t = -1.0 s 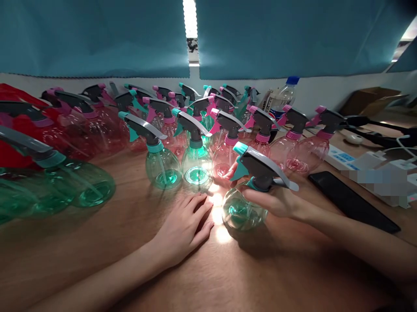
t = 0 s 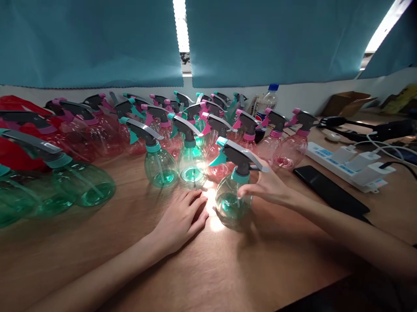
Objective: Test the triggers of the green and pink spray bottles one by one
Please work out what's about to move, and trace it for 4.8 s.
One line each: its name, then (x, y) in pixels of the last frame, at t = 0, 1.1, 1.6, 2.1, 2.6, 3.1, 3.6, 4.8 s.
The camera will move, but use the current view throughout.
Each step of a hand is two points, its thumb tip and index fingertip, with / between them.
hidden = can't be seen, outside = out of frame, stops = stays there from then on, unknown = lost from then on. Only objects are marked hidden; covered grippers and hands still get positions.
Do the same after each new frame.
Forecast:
green spray bottle: (235, 192) (231, 187) (233, 186) (231, 186) (145, 200) (124, 178) (123, 176) (122, 171)
green spray bottle: (159, 160) (159, 160) (159, 160) (159, 160) (159, 160) (159, 160) (159, 160) (158, 171)
left hand: (207, 213)/(211, 201) (221, 208)/(215, 178) (236, 207)/(218, 169) (241, 207)/(226, 172) (155, 218)/(140, 190) (129, 196)/(105, 175) (130, 191)/(103, 166) (123, 186)/(93, 157)
right hand: (230, 193)/(226, 159) (329, 200)/(335, 180) (333, 200)/(335, 185) (297, 204)/(293, 182) (164, 218)/(169, 187) (121, 199)/(132, 171) (155, 180)/(166, 159) (146, 177)/(158, 157)

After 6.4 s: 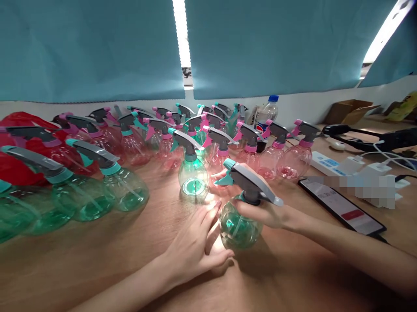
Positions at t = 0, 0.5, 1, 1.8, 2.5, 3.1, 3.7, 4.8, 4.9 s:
green spray bottle: (243, 217) (240, 207) stops
left hand: (228, 254)/(224, 205) (210, 248)/(211, 211) (210, 248)/(211, 212) (212, 243)/(212, 213) (212, 242)/(212, 213) unknown
right hand: (236, 201)/(229, 184) (239, 196)/(237, 194) (237, 196)/(235, 192) (231, 196)/(225, 176) (232, 197)/(225, 177) (235, 199)/(227, 179) (238, 195)/(244, 193) (234, 195)/(224, 177) (235, 196)/(225, 174)

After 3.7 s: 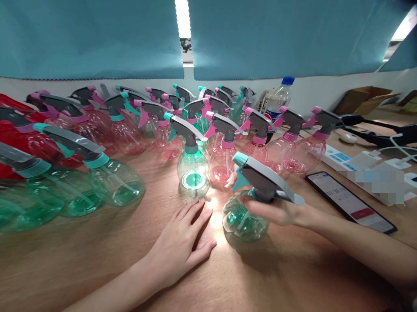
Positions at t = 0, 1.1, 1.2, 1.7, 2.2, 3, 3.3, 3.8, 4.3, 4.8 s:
right hand: (247, 197)/(257, 196) (242, 195)/(232, 175) (243, 196)/(233, 172) (242, 197)/(235, 176) (243, 198)/(232, 174) (247, 201)/(244, 187) (247, 200)/(240, 189) (243, 198)/(229, 172) (244, 199)/(234, 169) (243, 197)/(230, 174)

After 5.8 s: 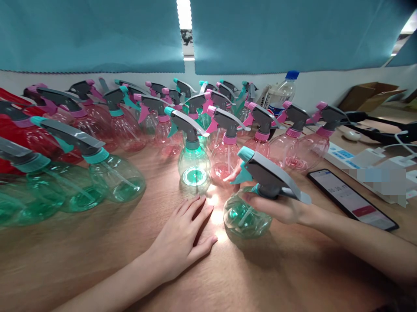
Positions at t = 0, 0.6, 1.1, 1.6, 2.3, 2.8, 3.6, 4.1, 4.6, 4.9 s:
right hand: (249, 193)/(255, 200) (246, 195)/(236, 164) (246, 195)/(236, 167) (246, 194)/(233, 170) (246, 194)/(234, 168) (249, 195)/(250, 195) (243, 195)/(226, 167) (237, 195)/(227, 170) (238, 214)/(242, 198) (255, 222)/(261, 193)

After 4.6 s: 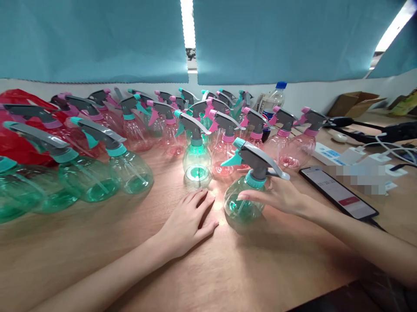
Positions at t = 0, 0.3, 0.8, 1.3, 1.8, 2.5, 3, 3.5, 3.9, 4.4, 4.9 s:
green spray bottle: (246, 194) (246, 194) (186, 185) (164, 171) (164, 168) (165, 162) stops
green spray bottle: (197, 159) (197, 159) (197, 159) (197, 159) (197, 159) (197, 159) (195, 159) (202, 172) (219, 198) (257, 204) (257, 197)
left hand: (217, 222)/(216, 200) (213, 225)/(212, 202) (159, 237)/(166, 216) (147, 237)/(155, 221) (147, 238)/(155, 221) (148, 234)/(156, 218) (152, 231)/(160, 217) (175, 219)/(178, 204) (226, 224)/(213, 182) unknown
right hand: (235, 194)/(239, 183) (250, 202)/(255, 180) (181, 193)/(190, 173) (156, 174)/(166, 158) (154, 169)/(166, 153) (192, 163)/(197, 156) (184, 159)/(198, 147) (191, 174)/(203, 160) (210, 207)/(220, 182) (244, 194)/(239, 162) (253, 176)/(246, 171)

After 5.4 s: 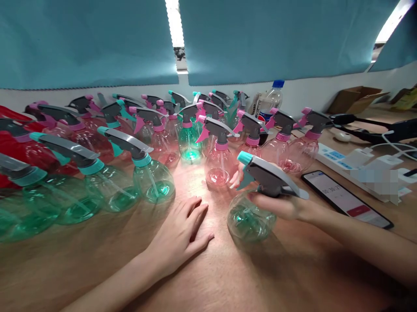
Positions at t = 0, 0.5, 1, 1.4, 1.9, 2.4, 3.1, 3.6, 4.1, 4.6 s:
right hand: (246, 192)/(243, 192) (246, 193)/(229, 178) (237, 200)/(224, 176) (239, 196)/(221, 173) (239, 191)/(216, 171) (243, 194)/(218, 170) (247, 194)/(247, 190) (245, 197)/(236, 194) (239, 193)/(216, 175) (238, 196)/(218, 176)

